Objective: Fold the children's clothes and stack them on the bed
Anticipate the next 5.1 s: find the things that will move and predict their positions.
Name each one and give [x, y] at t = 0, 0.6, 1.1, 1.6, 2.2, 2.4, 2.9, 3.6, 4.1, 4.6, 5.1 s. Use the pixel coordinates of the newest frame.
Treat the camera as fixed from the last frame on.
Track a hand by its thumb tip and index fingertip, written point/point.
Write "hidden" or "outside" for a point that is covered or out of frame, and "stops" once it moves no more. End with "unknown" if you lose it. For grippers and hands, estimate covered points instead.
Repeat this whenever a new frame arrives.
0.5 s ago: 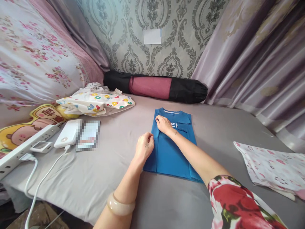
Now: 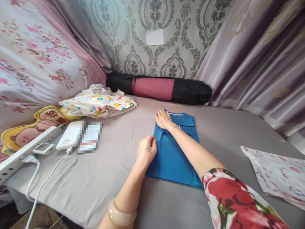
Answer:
blue child's shirt: [174, 147] [173, 146] [173, 145] [177, 146] [179, 147] [178, 147] [179, 147] [178, 140] stops
left hand: [154, 141]/[157, 141] [154, 140]/[156, 141] [152, 140]/[155, 139] [155, 147]/[157, 147] [157, 180]/[160, 170] [158, 178]/[159, 177] [147, 169]/[157, 164] [155, 148]/[152, 152] [155, 146]/[152, 143] [161, 149]/[162, 141] [175, 167]/[177, 152]
right hand: [156, 116]/[158, 112] [154, 118]/[158, 113] [157, 121]/[159, 116] [192, 160]/[190, 147] [197, 192]/[189, 178] [201, 189]/[190, 183] [210, 184]/[195, 170] [202, 159]/[201, 162] [202, 159]/[200, 152] [199, 160]/[196, 149] [183, 172]/[177, 156]

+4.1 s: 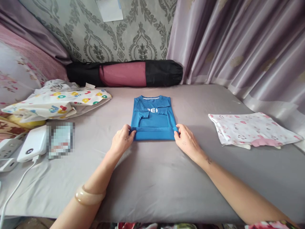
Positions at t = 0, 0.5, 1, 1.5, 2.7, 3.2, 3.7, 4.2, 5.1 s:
left hand: [134, 131]/[131, 130] [138, 132]/[139, 125] [154, 145]/[155, 132] [151, 140]/[153, 131] [144, 136]/[141, 127] [142, 135]/[138, 125] [147, 141]/[144, 128] [144, 141]/[146, 138] [132, 137]/[141, 128]
right hand: [177, 132]/[175, 127] [172, 133]/[170, 125] [160, 146]/[154, 135] [161, 144]/[155, 134] [165, 139]/[164, 127] [169, 136]/[170, 124] [169, 137]/[167, 124] [168, 141]/[164, 130] [178, 135]/[167, 126]

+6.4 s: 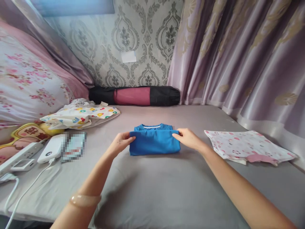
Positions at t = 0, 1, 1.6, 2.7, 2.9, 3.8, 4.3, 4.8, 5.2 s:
left hand: [137, 138]/[137, 140] [138, 127]/[136, 129] [137, 126]/[134, 129] [151, 134]/[151, 129] [153, 136]/[153, 130] [153, 131]/[151, 125] [151, 129]/[146, 124] [149, 130]/[145, 125] [147, 131]/[144, 125]
right hand: [173, 135]/[177, 140] [170, 125]/[171, 126] [174, 125]/[173, 127] [158, 134]/[157, 127] [155, 137]/[153, 129] [155, 132]/[153, 126] [156, 130]/[158, 123] [159, 129]/[161, 124] [162, 129]/[164, 124]

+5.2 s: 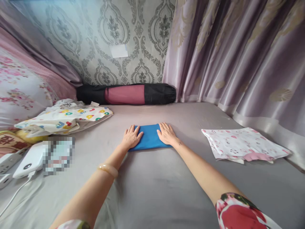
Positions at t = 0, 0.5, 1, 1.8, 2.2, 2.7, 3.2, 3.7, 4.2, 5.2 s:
left hand: [142, 132]/[139, 126] [142, 137]/[137, 131] [148, 138]/[145, 131] [148, 135]/[145, 129] [148, 132]/[147, 127] [146, 131]/[144, 126] [145, 131]/[141, 126] [142, 131]/[138, 125] [140, 132]/[135, 126] [140, 127]/[139, 125]
right hand: [158, 130]/[160, 123] [157, 135]/[160, 127] [150, 137]/[152, 129] [150, 136]/[150, 128] [150, 133]/[149, 126] [151, 132]/[150, 125] [153, 130]/[154, 124] [157, 129]/[159, 123] [160, 130]/[161, 124] [160, 123]/[159, 124]

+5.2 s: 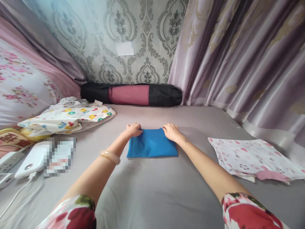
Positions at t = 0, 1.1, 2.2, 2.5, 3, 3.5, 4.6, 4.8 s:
blue child's shirt: [152, 143] [153, 131] [153, 139] stops
left hand: [142, 131]/[142, 129] [141, 122]/[138, 121] [129, 151]/[142, 148] [146, 137]/[149, 135] [152, 136]/[152, 133] [152, 133]/[150, 127] [146, 132]/[143, 126] [150, 133]/[147, 126]
right hand: [164, 129]/[162, 130] [171, 122]/[167, 120] [177, 150]/[164, 150] [162, 138]/[157, 136] [155, 137]/[152, 132] [156, 134]/[157, 127] [161, 133]/[164, 127] [159, 133]/[161, 126]

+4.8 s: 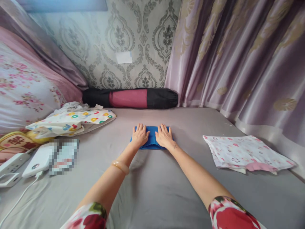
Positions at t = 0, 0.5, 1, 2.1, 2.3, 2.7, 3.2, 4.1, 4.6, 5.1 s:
left hand: [148, 132]/[145, 127] [151, 134]/[148, 128] [150, 137]/[149, 133] [132, 138]/[131, 133] [131, 139]/[130, 133] [127, 138]/[129, 133] [124, 134]/[126, 132] [136, 141]/[139, 134] [139, 141]/[140, 135] [139, 142]/[139, 136]
right hand: [156, 133]/[159, 126] [155, 134]/[157, 127] [153, 135]/[154, 129] [137, 133]/[140, 126] [138, 133]/[140, 127] [133, 133]/[137, 126] [129, 134]/[132, 128] [140, 134]/[140, 127] [147, 132]/[148, 126] [149, 132]/[150, 127]

